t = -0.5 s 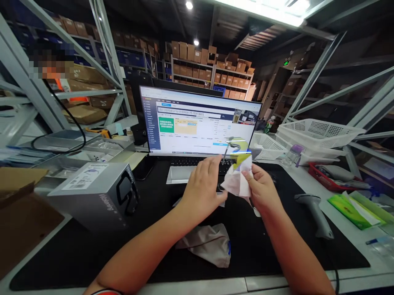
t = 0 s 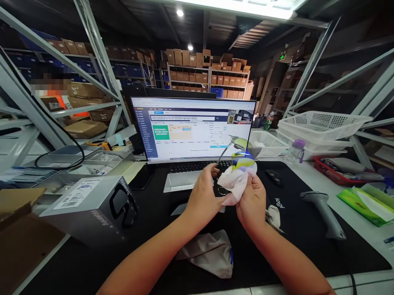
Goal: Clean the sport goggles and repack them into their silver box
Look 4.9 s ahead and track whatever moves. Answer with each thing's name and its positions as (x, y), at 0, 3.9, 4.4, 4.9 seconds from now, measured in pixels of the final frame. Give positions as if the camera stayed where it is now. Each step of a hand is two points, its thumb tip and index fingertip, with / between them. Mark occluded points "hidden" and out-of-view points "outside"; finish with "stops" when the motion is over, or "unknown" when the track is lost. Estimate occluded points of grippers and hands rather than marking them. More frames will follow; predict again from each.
mirrored sport goggles: (239, 161) (244, 175) (240, 163) (244, 181)
white cleaning tissue: (236, 181) (268, 191) (239, 197) (274, 185)
left hand: (229, 193)/(218, 167) (234, 204)/(230, 207) (232, 196)/(230, 202) (226, 203)/(225, 206)
right hand: (244, 173)/(234, 171) (257, 169)/(249, 169) (236, 194)/(235, 185) (262, 169)/(256, 168)

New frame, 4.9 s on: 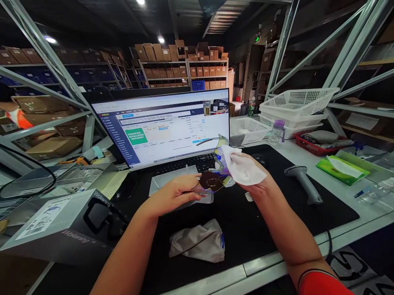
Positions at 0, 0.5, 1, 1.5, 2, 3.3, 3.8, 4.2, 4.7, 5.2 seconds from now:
mirrored sport goggles: (217, 170) (209, 162) (207, 160) (217, 171) (205, 159) (211, 162) (205, 161) (209, 158) (209, 164) (213, 179)
white cleaning tissue: (244, 168) (220, 173) (204, 189) (238, 168) (202, 186) (203, 184) (200, 189) (210, 183) (218, 175) (226, 167)
left hand: (202, 195)/(204, 198) (205, 185)/(204, 165) (197, 182)/(202, 170) (203, 186)/(211, 177) (197, 178)/(200, 170) (199, 179)/(203, 170) (197, 178)/(202, 171) (200, 182)/(204, 168) (188, 180)/(194, 177) (198, 185)/(207, 183)
right hand: (230, 155)/(228, 155) (215, 160)/(215, 159) (202, 182)/(202, 184) (221, 160)/(219, 161) (199, 182)/(200, 177) (201, 178)/(203, 179) (196, 182)/(198, 189) (204, 174)/(205, 174) unknown

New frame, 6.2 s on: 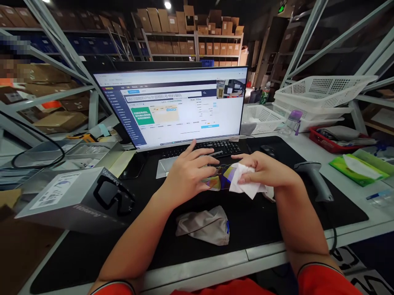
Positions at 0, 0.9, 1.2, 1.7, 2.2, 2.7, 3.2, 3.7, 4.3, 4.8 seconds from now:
mirrored sport goggles: (222, 176) (193, 146) (206, 155) (212, 157) (217, 154) (217, 162) (219, 176) (214, 179) (213, 180) (206, 164)
white cleaning tissue: (245, 180) (207, 168) (237, 150) (218, 171) (215, 172) (235, 163) (261, 146) (236, 190) (230, 196) (228, 193)
left hand: (213, 178)/(213, 177) (199, 155)/(195, 145) (206, 163)/(201, 146) (211, 168)/(213, 149) (206, 168)/(210, 147) (203, 172)/(214, 146) (196, 178)/(216, 158) (200, 169)/(209, 158) (202, 167)/(211, 163) (214, 174)/(224, 172)
right hand: (236, 182)/(238, 183) (211, 179)/(205, 180) (242, 143)/(232, 141) (216, 163)/(217, 159) (206, 172)/(211, 163) (229, 152)/(226, 144) (259, 140)/(273, 132) (229, 192)/(229, 166) (222, 192)/(243, 182) (220, 182)/(242, 179)

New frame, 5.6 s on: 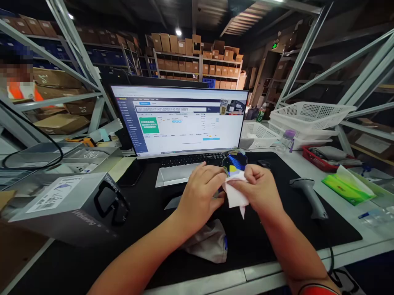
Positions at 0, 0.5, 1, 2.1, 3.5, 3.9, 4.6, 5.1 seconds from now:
mirrored sport goggles: (233, 166) (232, 167) (207, 149) (203, 157) (242, 177) (276, 153) (271, 151) (268, 168)
white cleaning tissue: (236, 191) (259, 162) (264, 154) hidden hidden hidden hidden hidden
translucent white protective sleeve: (174, 202) (174, 202) (174, 202) (174, 202) (174, 202) (197, 195) (209, 187) (203, 181)
left hand: (219, 188)/(227, 180) (217, 181)/(221, 177) (200, 165)/(199, 164) (211, 173)/(201, 165) (222, 179)/(220, 177) (227, 194)/(229, 197) (233, 182)/(234, 180) (197, 176)/(191, 164)
right hand: (228, 180)/(254, 185) (252, 149)/(254, 152) (267, 147)/(270, 145) (215, 195)/(205, 183) (263, 183)/(259, 183) (290, 173)/(285, 177) (286, 173)/(280, 178) (273, 185)/(268, 188)

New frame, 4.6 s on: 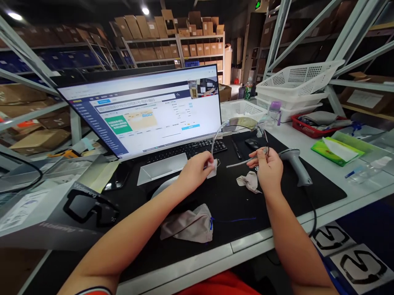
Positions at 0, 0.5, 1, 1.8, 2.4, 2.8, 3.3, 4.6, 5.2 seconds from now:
mirrored sport goggles: (244, 129) (238, 147) (235, 149) (233, 144) (212, 154) (204, 159) (200, 173) (211, 172) (179, 213)
translucent white protective sleeve: (185, 177) (162, 174) (150, 195) (175, 187) (168, 186) (172, 183) (171, 182) (179, 182) (156, 204)
left hand: (212, 168)/(212, 165) (161, 169)/(154, 158) (107, 167)/(93, 160) (181, 181)/(177, 169) (170, 175)/(161, 169) (180, 178)/(167, 160) (179, 187)/(180, 183) (174, 187)/(175, 194) (158, 210)/(160, 219)
right hand: (259, 148)/(256, 154) (243, 163)/(241, 167) (235, 167)/(236, 169) (236, 168)/(237, 171) (224, 173)/(226, 177) (220, 174)/(224, 177) (217, 183)/(221, 184) (234, 174)/(236, 166) (211, 205)/(195, 210)

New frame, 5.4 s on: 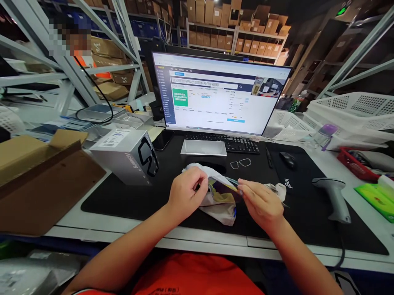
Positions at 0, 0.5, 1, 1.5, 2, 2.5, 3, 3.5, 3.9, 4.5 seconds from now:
mirrored sport goggles: (222, 187) (220, 184) (211, 189) (201, 193) (194, 196) (203, 179) (216, 193) (272, 169) (273, 177) (270, 189)
translucent white protective sleeve: (209, 174) (188, 173) (180, 177) (184, 181) (150, 197) (184, 175) (200, 189) (267, 167) (270, 176) (267, 187)
grey drawstring pouch: (220, 211) (220, 211) (220, 211) (220, 211) (220, 211) (220, 211) (216, 205) (213, 200) (207, 199) (219, 192)
left hand: (205, 178)/(205, 185) (202, 194)/(205, 199) (189, 186)/(190, 194) (183, 182)/(187, 186) (179, 186)/(184, 188) (199, 188)/(202, 191) (223, 203)/(229, 210) (239, 218)/(245, 219) (229, 222)/(233, 213) (220, 183)/(222, 180)
right hand: (245, 191)/(235, 187) (239, 192)/(235, 185) (238, 195)/(231, 187) (226, 198)/(213, 194) (219, 194)/(208, 191) (220, 185)/(215, 183) (224, 190)/(217, 186) (281, 181)/(277, 177) (282, 187)/(281, 186) (299, 199)/(291, 197)

